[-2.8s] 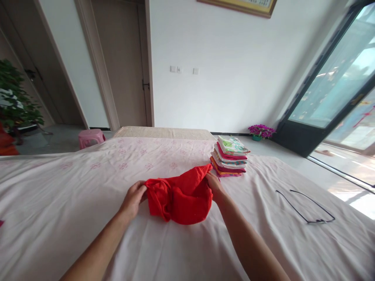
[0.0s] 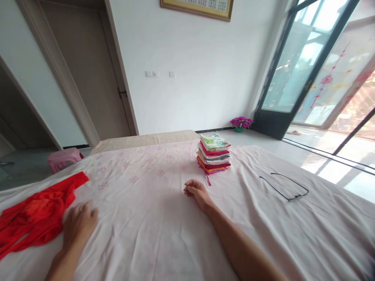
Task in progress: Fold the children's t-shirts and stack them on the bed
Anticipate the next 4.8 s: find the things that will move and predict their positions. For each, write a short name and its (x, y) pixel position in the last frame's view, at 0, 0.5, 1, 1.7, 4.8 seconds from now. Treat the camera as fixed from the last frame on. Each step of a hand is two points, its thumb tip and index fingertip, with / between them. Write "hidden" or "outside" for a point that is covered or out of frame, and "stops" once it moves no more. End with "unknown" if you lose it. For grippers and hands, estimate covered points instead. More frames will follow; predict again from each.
white shirt with lime trim: (214, 141) (213, 141) (198, 147) (158, 199) hidden
green-print white shirt with orange trim: hidden hidden (214, 144) (214, 144) (164, 172)
right hand: (187, 188)/(187, 185) (206, 148)/(208, 142) (201, 143)/(200, 148) (167, 199)/(169, 191) (182, 161)/(181, 163)

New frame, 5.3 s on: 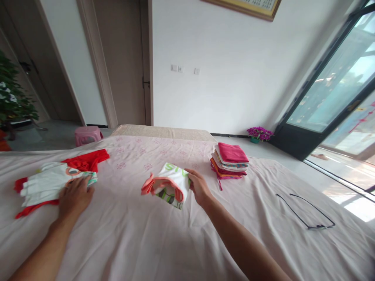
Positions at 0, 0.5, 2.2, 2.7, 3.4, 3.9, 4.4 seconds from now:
green-print white shirt with orange trim: (169, 184) (168, 194) hidden (70, 179) (57, 179) stops
hot pink shirt: (232, 153) (232, 153) (236, 152) (233, 157) (209, 158) (164, 201) (170, 195)
right hand: (188, 176)/(185, 173) (179, 192)/(176, 187) (220, 156)/(225, 150) (222, 150)/(218, 150) (216, 156)/(213, 156) (173, 202)/(173, 190) (191, 175)/(188, 175)

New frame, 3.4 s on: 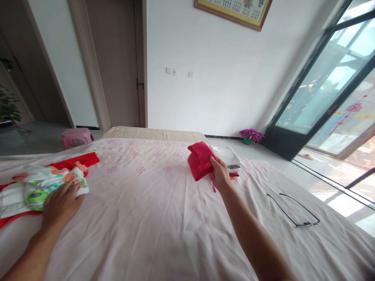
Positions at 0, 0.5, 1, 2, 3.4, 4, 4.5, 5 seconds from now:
hot pink shirt: (202, 160) (156, 205) (162, 199) (138, 230) (109, 181) (68, 185) (39, 188) (39, 188)
plain white shirt: (227, 155) (227, 155) (227, 155) (227, 155) (227, 155) (225, 156) (223, 155) (175, 182)
right hand: (209, 158)/(206, 158) (166, 205)/(166, 193) (185, 177)/(182, 177) (171, 203)/(166, 203) (170, 201)/(165, 203) (213, 164)/(216, 156) (221, 157)/(220, 161) (191, 177)/(189, 173)

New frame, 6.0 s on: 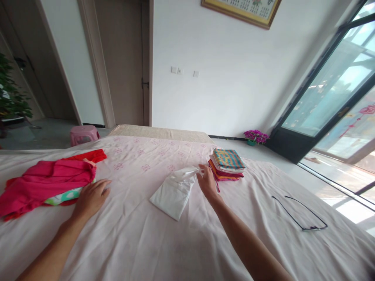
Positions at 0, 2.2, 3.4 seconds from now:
plain white shirt: (175, 192) (61, 173) (53, 173)
teal and orange striped shirt: (229, 158) (222, 154) (176, 187)
left hand: (108, 188)/(110, 181) (95, 185)/(94, 172) (109, 189)/(113, 182)
right hand: (198, 173)/(198, 167) (224, 155)/(223, 158) (197, 165)/(195, 162)

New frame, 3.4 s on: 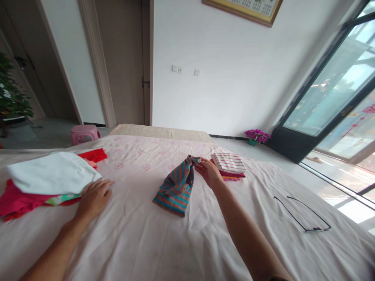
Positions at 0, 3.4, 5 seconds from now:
teal and orange striped shirt: (177, 188) (58, 178) (58, 178)
white shirt with red stripes: (229, 162) (231, 161) (178, 175)
left hand: (109, 190)/(113, 183) (119, 192)/(123, 182) (119, 193)/(125, 189)
right hand: (198, 166)/(196, 163) (226, 162)/(225, 166) (191, 162)/(186, 162)

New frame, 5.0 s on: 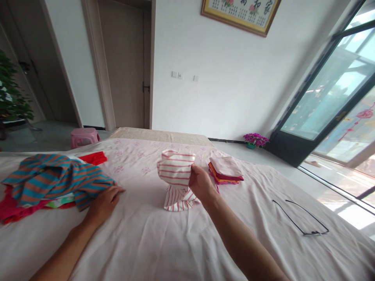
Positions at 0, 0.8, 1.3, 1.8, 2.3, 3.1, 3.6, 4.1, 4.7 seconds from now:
white shirt with red stripes: (178, 176) (174, 193) (172, 202) (175, 201) (181, 201) hidden hidden (71, 164) (71, 164)
pale pink shirt: (226, 165) (226, 165) (226, 165) (226, 165) (226, 165) (226, 165) (226, 165) (229, 168) (186, 165)
left hand: (118, 195)/(124, 191) (118, 196)/(124, 191) (118, 196)/(124, 191) (134, 190)/(138, 187) (174, 199)/(173, 198) unknown

